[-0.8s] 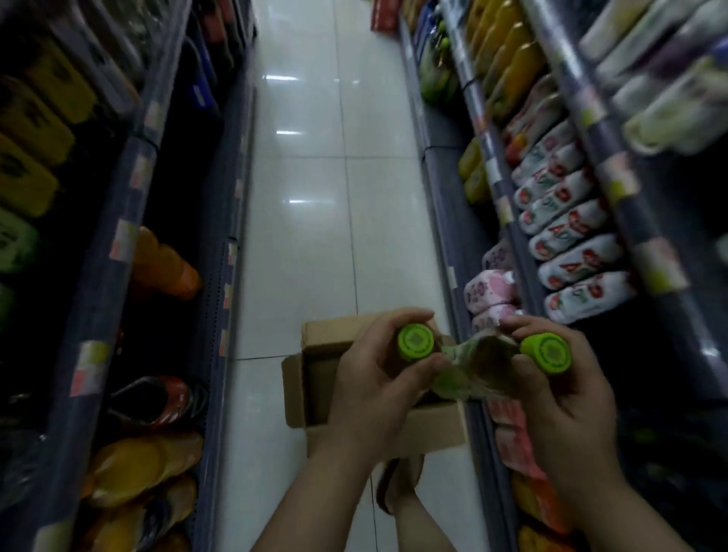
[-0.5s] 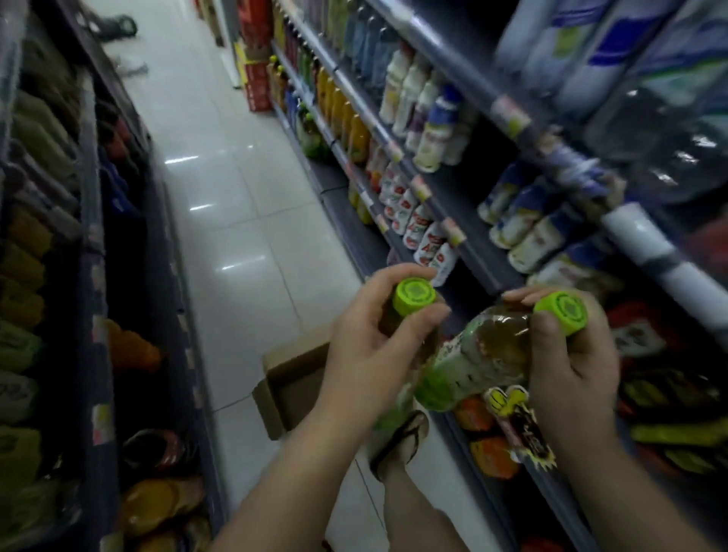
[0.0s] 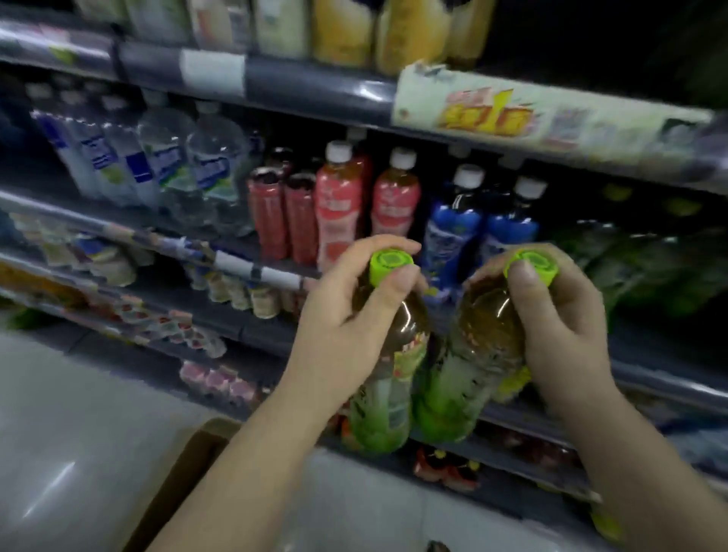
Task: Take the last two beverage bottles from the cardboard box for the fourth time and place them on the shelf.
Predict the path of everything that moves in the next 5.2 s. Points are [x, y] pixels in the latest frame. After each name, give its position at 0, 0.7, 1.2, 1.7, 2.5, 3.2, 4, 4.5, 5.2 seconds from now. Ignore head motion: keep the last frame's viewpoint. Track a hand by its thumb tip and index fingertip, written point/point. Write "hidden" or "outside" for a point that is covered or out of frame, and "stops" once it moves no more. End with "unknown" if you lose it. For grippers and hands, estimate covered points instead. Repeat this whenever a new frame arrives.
green tea bottle with green cap: [387, 359] outside outside outside [717, 292] [717, 294] [726, 291] [701, 284] [696, 288]
green tea bottle with green cap: [478, 353] outside outside outside outside outside outside outside outside
left hand: [410, 268]/[419, 255] outside outside outside outside outside outside [727, 296]/[705, 230] [623, 309]/[602, 278]
right hand: [514, 259]/[482, 279] outside outside outside outside outside outside [715, 326]/outside [713, 360]/[724, 335]

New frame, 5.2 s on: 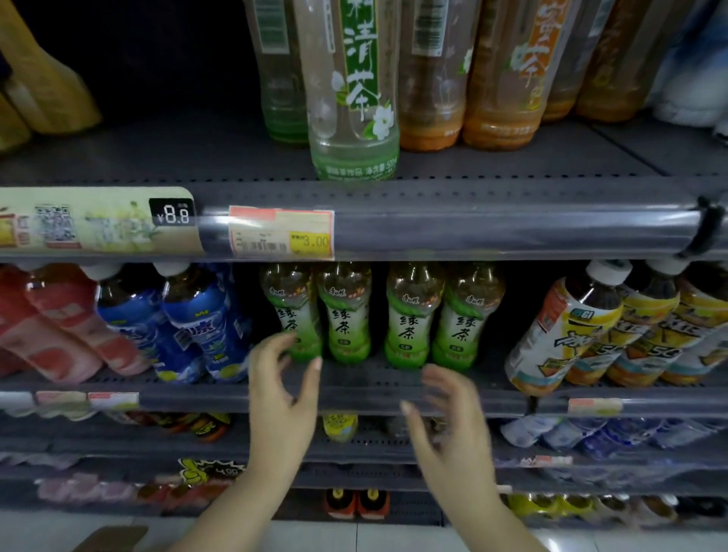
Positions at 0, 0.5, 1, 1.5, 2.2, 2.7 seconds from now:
left hand: [319, 363]/[301, 331] [316, 328]/[281, 301] [311, 343]/[291, 321] [335, 393]/[317, 353] [422, 344]/[403, 325] [424, 350]/[405, 324]
right hand: [401, 400]/[423, 363] [327, 344]/[371, 308] [330, 353]/[356, 329] [402, 392]/[416, 362] [448, 343]/[471, 322] [445, 350]/[473, 317]

